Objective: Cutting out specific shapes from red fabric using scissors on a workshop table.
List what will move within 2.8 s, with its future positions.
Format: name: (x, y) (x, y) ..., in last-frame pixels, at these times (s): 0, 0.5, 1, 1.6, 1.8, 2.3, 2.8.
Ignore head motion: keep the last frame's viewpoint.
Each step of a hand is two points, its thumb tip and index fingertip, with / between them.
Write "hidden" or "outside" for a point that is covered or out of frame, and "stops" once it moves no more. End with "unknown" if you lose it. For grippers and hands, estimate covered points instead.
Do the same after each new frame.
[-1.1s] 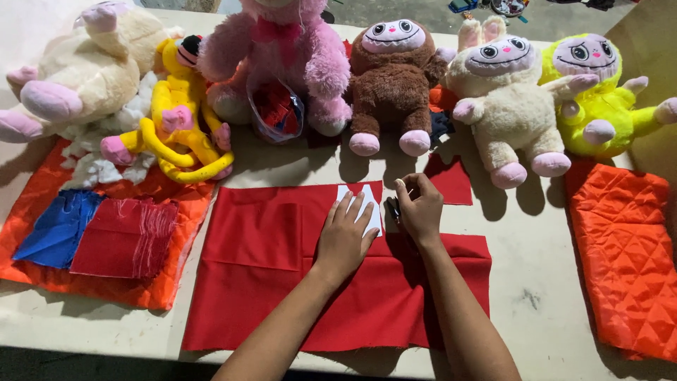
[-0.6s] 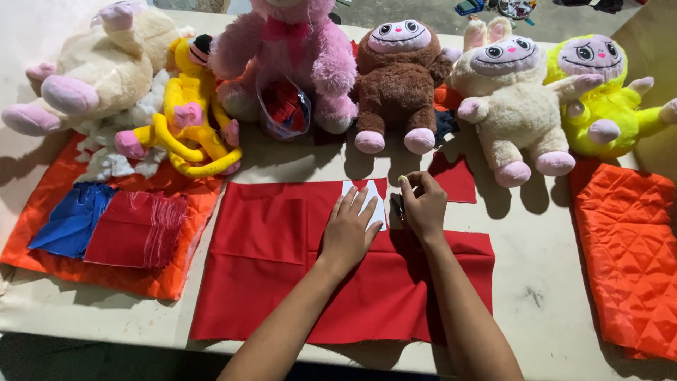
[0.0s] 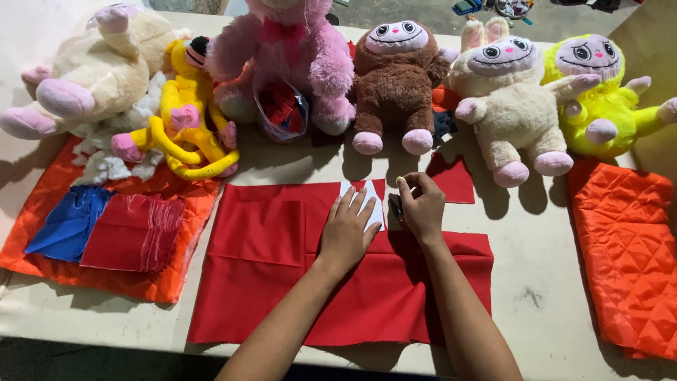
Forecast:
small yellow tailor's chalk: (400, 180) (397, 181) (395, 181) (384, 191) (383, 192) (381, 194) hidden
left hand: (378, 224)/(374, 201) (380, 223)/(374, 200) (379, 223)/(375, 200) (378, 222)/(375, 200) (378, 220)/(375, 199) (376, 221)/(376, 200) (362, 230)/(368, 210)
right hand: (400, 181)/(401, 180) (400, 183)/(400, 180) (398, 183)/(398, 180) (385, 191)/(387, 187) (386, 194)/(387, 191) (385, 197)/(387, 199) (372, 172)/(378, 182)

